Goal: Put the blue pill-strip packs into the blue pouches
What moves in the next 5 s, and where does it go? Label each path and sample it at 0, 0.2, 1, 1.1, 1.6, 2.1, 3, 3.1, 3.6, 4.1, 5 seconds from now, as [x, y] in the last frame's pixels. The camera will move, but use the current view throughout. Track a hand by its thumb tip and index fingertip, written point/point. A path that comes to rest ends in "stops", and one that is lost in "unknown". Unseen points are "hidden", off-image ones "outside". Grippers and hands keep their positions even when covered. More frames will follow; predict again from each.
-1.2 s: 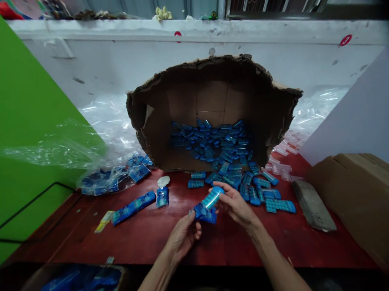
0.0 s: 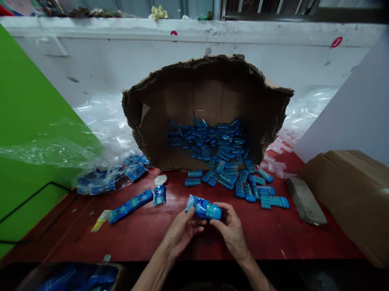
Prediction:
blue pouch: [200, 208] [205, 211] [173, 204] [148, 206] [138, 207] stops
blue pill-strip pack: [266, 202] [266, 202] [266, 202] [266, 202] [266, 202] [266, 202] [247, 188] [247, 187] [222, 207] [221, 210] [218, 214]
left hand: [196, 208]/[199, 209] [201, 210]/[204, 211] [169, 207]/[174, 206] [144, 210]/[156, 205] [198, 213]/[194, 207] [205, 206]/[205, 214] [205, 209]/[205, 216] [202, 210]/[204, 216] [202, 210]/[205, 218] [201, 208]/[203, 216] [201, 208]/[206, 212]
right hand: [212, 221]/[216, 207] [211, 220]/[209, 206] [213, 209]/[211, 200] [212, 208]/[210, 201] [209, 207]/[206, 207] [207, 206]/[209, 212] [245, 192]/[246, 182] [243, 191]/[245, 182] [227, 211]/[227, 197] [226, 219]/[228, 204] [218, 224]/[220, 213]

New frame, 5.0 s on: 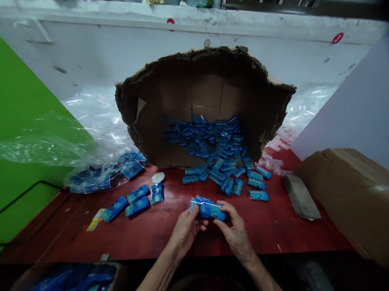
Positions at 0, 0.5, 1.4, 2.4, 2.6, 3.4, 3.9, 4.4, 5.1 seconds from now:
blue pouch: [205, 209] [209, 216] [146, 201] [149, 198] stops
blue pouch: hidden hidden [203, 206] [201, 212] [195, 215] [202, 208] stops
blue pill-strip pack: [229, 187] [229, 187] [229, 187] [229, 187] [229, 187] [229, 187] [231, 184] [228, 193] [231, 198]
left hand: [200, 206]/[205, 210] [205, 209]/[210, 211] [143, 208]/[158, 203] [201, 203]/[197, 213] [196, 210]/[193, 217] [201, 202]/[200, 212] [197, 202]/[199, 212] [197, 205]/[200, 216] [198, 205]/[201, 215]
right hand: [218, 222]/[219, 211] [219, 218]/[214, 198] [212, 209]/[208, 204] [206, 201]/[202, 199] [207, 200]/[204, 201] [205, 202]/[205, 212] [225, 189]/[230, 180] [225, 193]/[228, 181] [234, 199]/[231, 191]

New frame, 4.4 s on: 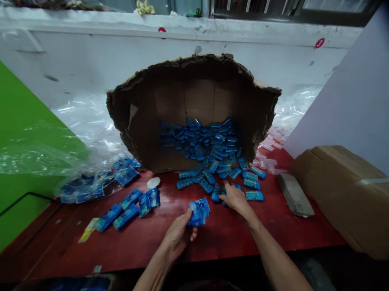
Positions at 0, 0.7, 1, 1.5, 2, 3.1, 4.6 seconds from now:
blue pouch: [198, 214] [198, 213] [196, 214] [199, 213] [202, 207] [196, 210] [143, 211]
blue pill-strip pack: [224, 195] [226, 199] [216, 213] [216, 212] [212, 207] [202, 214] hidden
left hand: [192, 209]/[195, 221] [193, 209]/[196, 219] [191, 209]/[194, 220] [194, 206]/[195, 219] [198, 204]/[200, 207] [196, 211]/[201, 211] [199, 212]/[197, 217]
right hand: [221, 195]/[223, 182] [229, 200]/[227, 192] [220, 212]/[217, 204] [219, 214]/[216, 203] [211, 211]/[212, 200] [205, 218]/[203, 202] [202, 209]/[205, 215]

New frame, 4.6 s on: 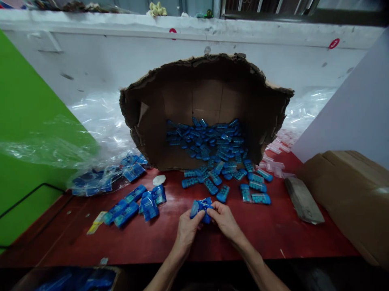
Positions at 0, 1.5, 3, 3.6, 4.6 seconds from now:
blue pouch: [201, 210] [204, 206] [207, 212] [209, 213] [143, 205]
blue pill-strip pack: [223, 194] [224, 204] [213, 217] [213, 216] hidden
left hand: [204, 211]/[202, 216] [202, 210]/[201, 214] [206, 211]/[212, 217] [209, 216]/[213, 216] [149, 208]/[154, 205]
right hand: [207, 209]/[211, 215] [226, 200]/[224, 193] [220, 215]/[216, 205] [218, 213]/[216, 202] [211, 205]/[209, 207]

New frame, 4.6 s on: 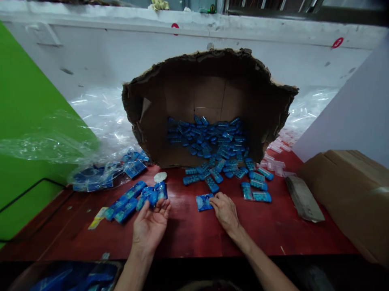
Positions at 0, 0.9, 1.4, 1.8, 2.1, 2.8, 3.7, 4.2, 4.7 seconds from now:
blue pouch: [145, 201] [131, 212] stops
blue pouch: [205, 202] [203, 206] [207, 205] [208, 206] [206, 208] [208, 212] [208, 219] stops
blue pill-strip pack: [247, 191] [247, 191] [247, 191] [246, 187] [242, 190] [227, 207] [218, 222] [216, 221] [214, 222]
left hand: [151, 204]/[156, 201] [203, 205]/[204, 208] [209, 203]/[209, 210] [205, 206]/[207, 214] [205, 210]/[205, 215] [205, 210]/[207, 219] [208, 217]/[212, 217] [208, 214]/[212, 216] [206, 213]/[214, 216]
right hand: [212, 203]/[210, 205] [210, 206]/[207, 199] [213, 203]/[212, 211] [239, 188]/[245, 184] [240, 189]/[241, 184] [232, 213]/[226, 197] [223, 224]/[220, 201] [218, 225]/[220, 197] [213, 232]/[217, 200]

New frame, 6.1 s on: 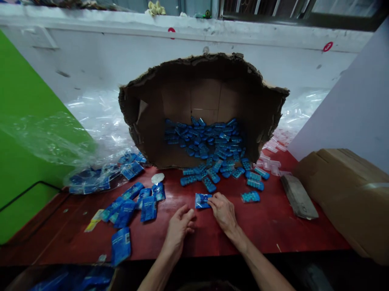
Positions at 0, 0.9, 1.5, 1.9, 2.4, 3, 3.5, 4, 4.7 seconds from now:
blue pouch: [118, 213] [107, 223] [85, 218] stops
blue pouch: [148, 209] [137, 204] [98, 231] stops
blue pouch: [125, 214] [113, 221] hidden hidden hidden hidden hidden hidden hidden
blue pouch: [204, 200] [208, 202] [208, 201] [209, 201] [209, 197] [200, 207] [208, 201] [211, 202] [214, 204]
blue pouch: [159, 192] [151, 196] [130, 188] stops
left hand: [194, 209]/[190, 205] [149, 213]/[153, 200] [135, 235]/[134, 224] [208, 194]/[208, 195] [208, 196]/[207, 199] [202, 206]/[201, 211] [211, 201]/[209, 206] [213, 202]/[213, 209] [213, 207]/[212, 215]
right hand: [210, 202]/[208, 204] [212, 197]/[211, 201] [215, 195]/[213, 199] [211, 197]/[209, 194] [212, 196]/[212, 187] [211, 196]/[210, 196] [212, 198]/[211, 204] [219, 198]/[221, 209] [217, 198]/[215, 189]

